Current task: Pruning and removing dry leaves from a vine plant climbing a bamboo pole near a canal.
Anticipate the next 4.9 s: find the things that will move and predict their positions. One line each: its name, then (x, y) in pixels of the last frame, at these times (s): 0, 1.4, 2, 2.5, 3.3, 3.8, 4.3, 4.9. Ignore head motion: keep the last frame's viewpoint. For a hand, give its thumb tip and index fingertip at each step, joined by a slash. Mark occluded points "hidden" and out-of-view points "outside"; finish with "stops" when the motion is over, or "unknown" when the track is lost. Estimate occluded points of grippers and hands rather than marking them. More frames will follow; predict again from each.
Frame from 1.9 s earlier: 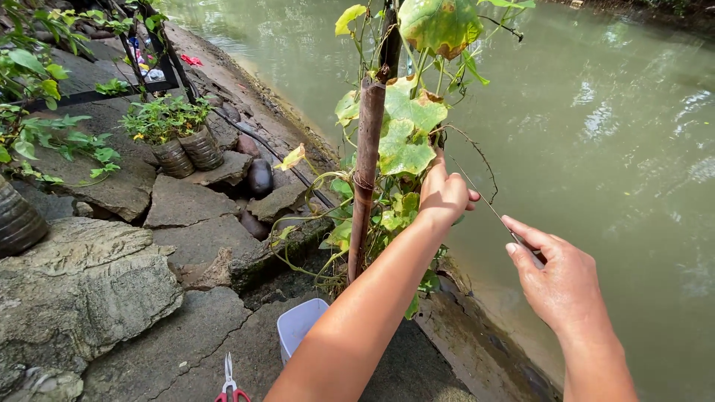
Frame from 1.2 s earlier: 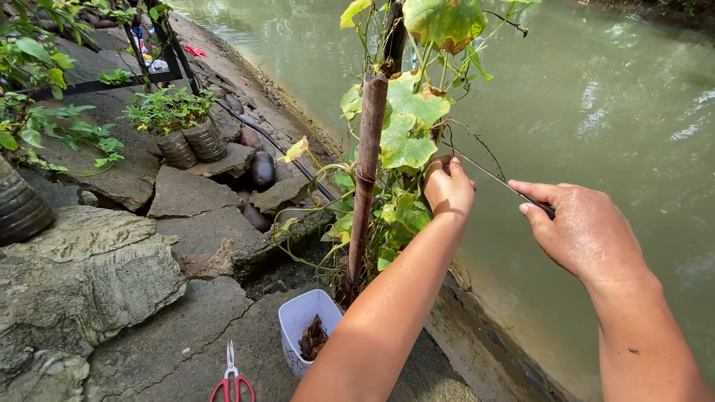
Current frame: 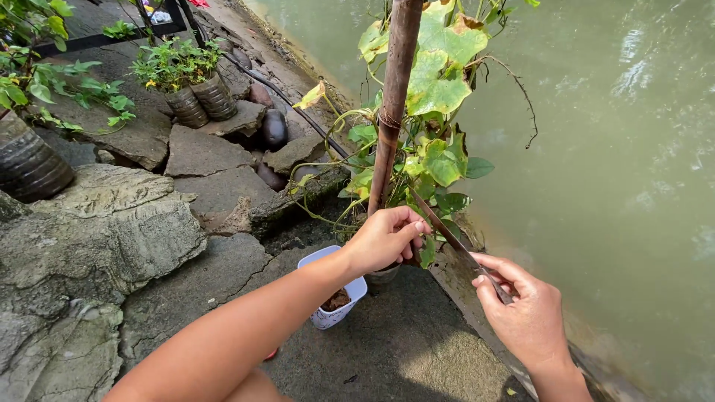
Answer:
rusty knife: (460, 248) (382, 287) (387, 286) (395, 274) (454, 230) (519, 171) (541, 130) (517, 109)
left hand: (421, 226)/(424, 233) (334, 264)/(335, 265) (347, 260)/(351, 257) (358, 243)/(358, 251) (431, 211)/(431, 213) (481, 145)/(489, 134) (482, 48)/(491, 35) (463, 46)/(460, 43)
right hand: (483, 280)/(478, 254) (400, 309)/(393, 291) (401, 305)/(401, 291) (410, 299)/(411, 285) (465, 264)/(471, 246) (524, 208)/(530, 191) (546, 166)/(552, 149) (527, 137)/(527, 126)

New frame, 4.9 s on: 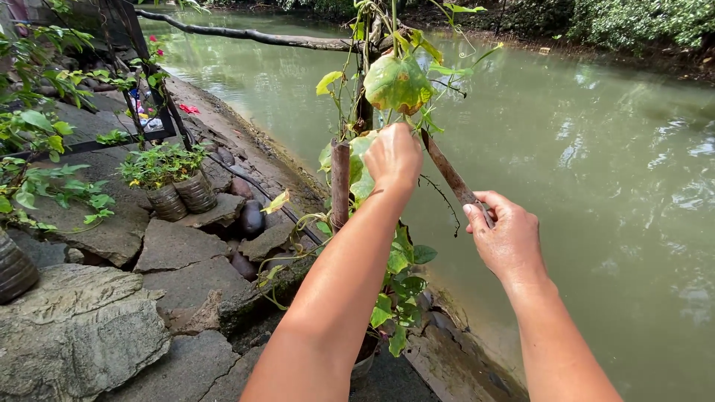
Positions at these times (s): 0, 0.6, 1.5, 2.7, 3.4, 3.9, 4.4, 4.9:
rusty knife: (458, 185) (448, 174) (457, 175) (441, 146) (459, 161) (461, 133) (459, 123) (452, 141)
shriveled brown leaf with thin dry stem: hidden hidden hidden (433, 174) (445, 189) (439, 167) (438, 162) hidden
left hand: (411, 138)/(409, 136) (414, 135)/(409, 136) (433, 136)/(429, 136) (411, 145)/(408, 139) (408, 144)/(407, 136) (430, 163)/(430, 148) (436, 148)/(435, 141) (405, 119)/(409, 130)
right hand: (469, 208)/(469, 198) (457, 196)/(459, 187) (450, 203)/(457, 204) (442, 175)/(451, 167) (455, 190)/(463, 190) (444, 166)/(451, 164) (442, 153)/(448, 152) (442, 173)/(445, 170)

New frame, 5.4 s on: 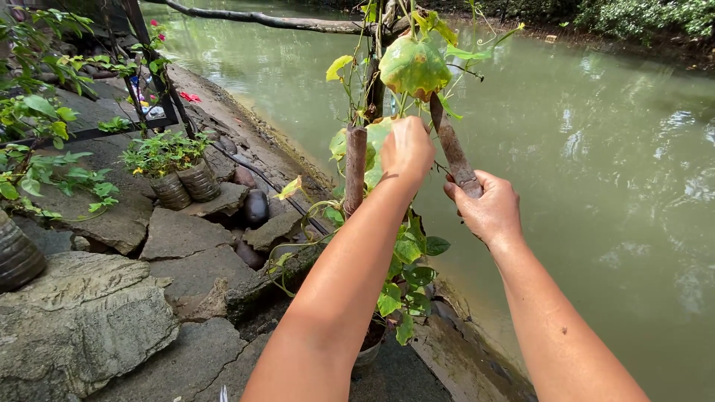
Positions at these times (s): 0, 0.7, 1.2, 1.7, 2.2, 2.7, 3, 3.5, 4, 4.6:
rusty knife: (455, 154) (441, 161) (433, 162) (423, 144) (441, 150) (445, 214) (432, 258) (386, 317) (359, 337) (347, 345)
shriveled brown leaf with thin dry stem: hidden hidden hidden hidden (416, 163) (413, 242) (399, 285) (365, 340) hidden hidden
left hand: (422, 135)/(423, 135) (408, 136)/(402, 137) (409, 134)/(406, 138) (417, 136)/(416, 138) (431, 153)/(428, 156) (434, 234)/(430, 234) (419, 282)/(416, 283) (370, 326)/(368, 328) (332, 328)/(332, 331) (328, 334)/(322, 332)
right hand: (448, 187)/(452, 184) (455, 184)/(451, 189) (446, 179)/(442, 192) (436, 163)/(438, 182) (451, 176)/(447, 189) (449, 242)/(442, 250) (434, 291)/(424, 294) (387, 342)/(379, 339) (366, 363)/(364, 365) (357, 365)/(359, 368)

